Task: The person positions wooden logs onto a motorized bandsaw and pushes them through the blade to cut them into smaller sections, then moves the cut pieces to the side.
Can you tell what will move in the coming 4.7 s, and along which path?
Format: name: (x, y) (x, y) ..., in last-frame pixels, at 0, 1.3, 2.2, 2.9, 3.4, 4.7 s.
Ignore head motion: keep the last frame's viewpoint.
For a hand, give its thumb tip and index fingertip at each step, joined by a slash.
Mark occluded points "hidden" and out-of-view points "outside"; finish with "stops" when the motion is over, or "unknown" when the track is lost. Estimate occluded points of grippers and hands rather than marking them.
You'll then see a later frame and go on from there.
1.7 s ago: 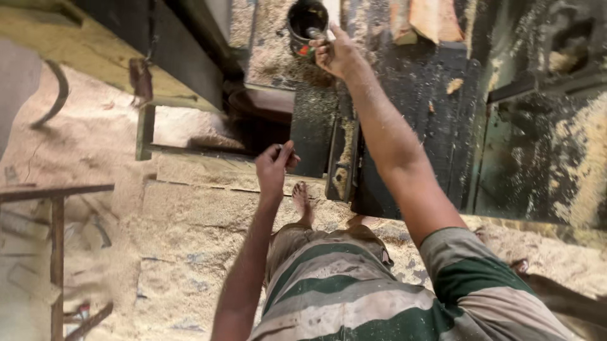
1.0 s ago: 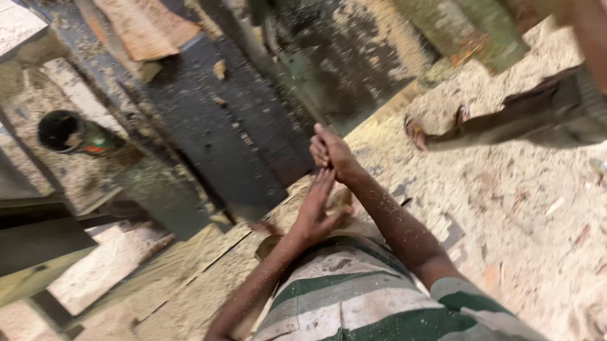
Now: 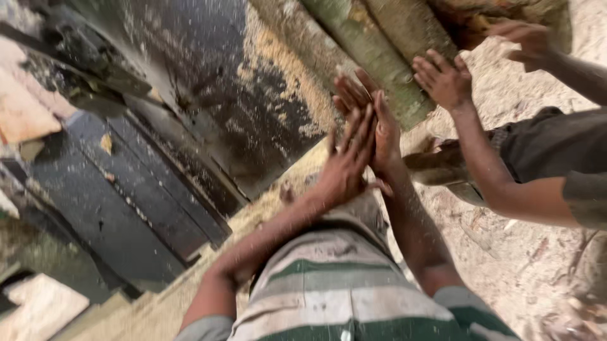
slender olive-brown log: (305, 45) (305, 45) (305, 45) (288, 75) (251, 127) (233, 178)
left hand: (383, 197)/(367, 136) (326, 81)/(316, 64) (273, 136)/(317, 99) (300, 158)/(296, 152) (303, 170)/(273, 167) (313, 218)/(295, 213)
right hand: (386, 105)/(370, 80) (335, 43)/(296, 39) (368, 31)/(317, 37) (277, 134)/(287, 100) (269, 156)/(293, 119) (284, 220)/(286, 173)

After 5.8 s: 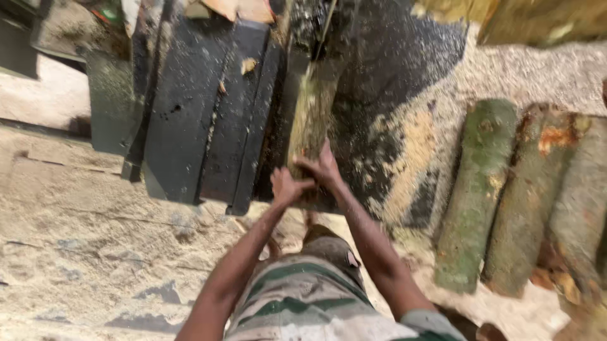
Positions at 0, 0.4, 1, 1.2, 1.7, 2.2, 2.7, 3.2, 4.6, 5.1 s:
slender olive-brown log: (314, 109) (311, 112) (310, 106) (307, 98) (333, 106) (360, 115) (388, 123) (360, 207) (330, 145) (329, 124)
left hand: (314, 185)/(287, 171) (319, 161)/(291, 152) (314, 138)/(285, 135) (293, 170)/(279, 161) (231, 311)/(231, 312) (246, 293)/(247, 291) (255, 255)/(251, 249) (341, 302)/(334, 256) (317, 198)/(302, 181) (319, 207)/(316, 186)
right hand: (297, 160)/(325, 137) (306, 139)/(322, 120) (325, 126)/(329, 121) (326, 101)/(330, 98) (362, 42)/(363, 43) (389, 199)/(394, 196) (422, 169)/(431, 158) (323, 246)/(363, 239) (324, 185)/(344, 172) (336, 174)/(346, 160)

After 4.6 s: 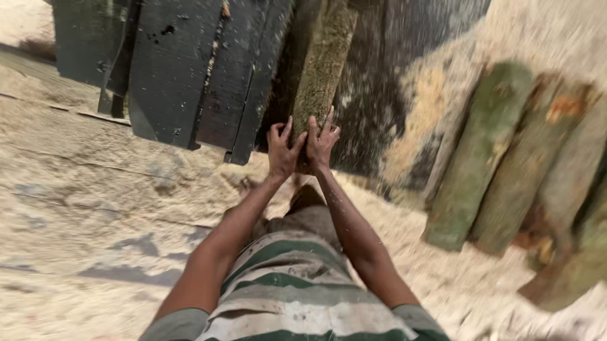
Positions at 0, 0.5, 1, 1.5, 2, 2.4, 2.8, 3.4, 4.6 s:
slender olive-brown log: (322, 76) (322, 50) (327, 48) (333, 51) (332, 54) (331, 56) (331, 59) (268, 88) (319, 46)
left hand: (306, 135)/(290, 117) (309, 146)/(306, 122) (300, 125)/(303, 95) (301, 167)/(290, 148) (221, 188)/(228, 187) (231, 193)/(235, 199) (254, 206)/(245, 198) (243, 185)/(242, 165) (285, 75)/(290, 62)
right hand: (315, 120)/(336, 108) (327, 109)/(338, 95) (337, 90)/(345, 81) (353, 29)/(362, 22) (290, 103)/(302, 92) (268, 103)/(267, 98) (303, 76)/(348, 51) (245, 122)/(286, 108) (401, 216)/(409, 207)

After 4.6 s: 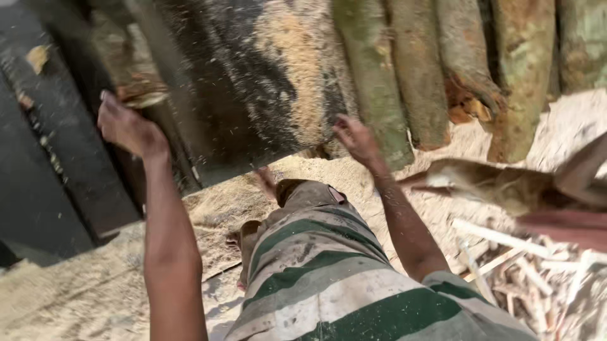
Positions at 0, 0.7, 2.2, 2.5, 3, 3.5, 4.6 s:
slender olive-brown log: (128, 52) outside hidden hidden hidden hidden hidden
brown log with an orange scar: (417, 66) (417, 57) (219, 85) (192, 159) (182, 167) (161, 150) (105, 69)
left hand: (131, 101)/(122, 87) (246, 182)/(237, 173) (264, 164)/(264, 160) (257, 238)/(233, 214) (246, 249)/(224, 228) (234, 229)/(204, 214) (157, 112)/(132, 117)
right hand: (334, 135)/(338, 121) (452, 114)/(435, 116) (240, 151)/(266, 105) (224, 225)/(241, 178) (216, 233)/(237, 193) (201, 213)/(217, 173) (114, 91)/(148, 54)

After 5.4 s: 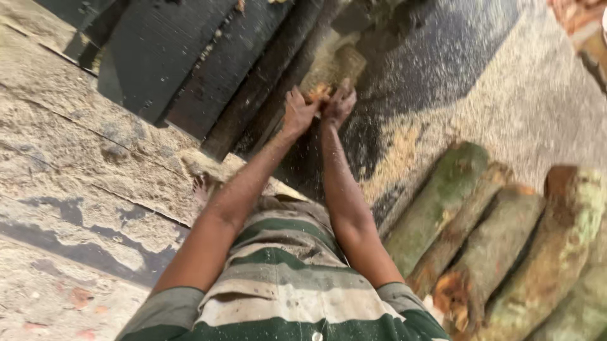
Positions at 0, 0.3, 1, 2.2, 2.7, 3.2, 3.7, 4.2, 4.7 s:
brown log with an orange scar: (336, 66) (334, 65) (369, 15) (294, 206) (279, 190) (297, 150) (321, 104) (330, 97) (336, 85)
left hand: (324, 97)/(291, 83) (275, 163)/(262, 146) (194, 235)/(189, 229) (265, 230)/(255, 196) (237, 229)/(242, 223) (260, 226)/(254, 182) (300, 164)/(284, 115) (313, 153)/(287, 125) (329, 122)/(301, 99)
right hand: (345, 81)/(352, 84) (361, 52)/(369, 61) (329, 155)/(346, 145) (299, 238)/(308, 230) (241, 222)/(290, 216) (263, 183)/(308, 177) (305, 120)/(341, 111) (320, 148)/(328, 137) (334, 119)/(344, 112)

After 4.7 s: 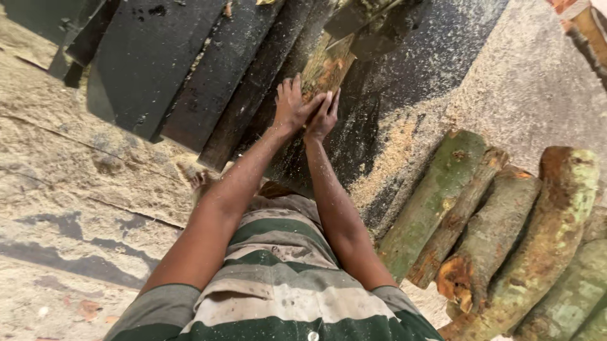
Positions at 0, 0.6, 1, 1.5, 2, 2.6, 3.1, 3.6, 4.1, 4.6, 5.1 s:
brown log with an orange scar: (332, 59) (322, 52) (343, 29) outside (323, 129) (258, 126) (279, 92) (295, 68) (284, 48) hidden hidden
green-barked log: (432, 204) (432, 204) (432, 204) (432, 204) (432, 204) (432, 204) (432, 204) (432, 204) (432, 204) (432, 204) (453, 328)
left hand: (325, 97)/(296, 74) (227, 216)/(224, 212) (166, 234)/(163, 236) (155, 203)/(148, 200) (192, 235)/(191, 212) (205, 213)/(200, 180) (222, 169)/(225, 146) (256, 130)/(259, 104) (266, 87)/(264, 48) (215, 220)/(220, 206) (227, 237)/(229, 225)
right hand: (330, 95)/(340, 89) (349, 42)/(350, 39) (382, 7)/outside (339, 116)/(346, 110) (298, 140)/(346, 137) (223, 141)/(274, 139) (262, 115)/(294, 117) (286, 109)/(296, 104) (301, 145)/(332, 140) (323, 278)/(339, 290) (381, 315)/(367, 283)

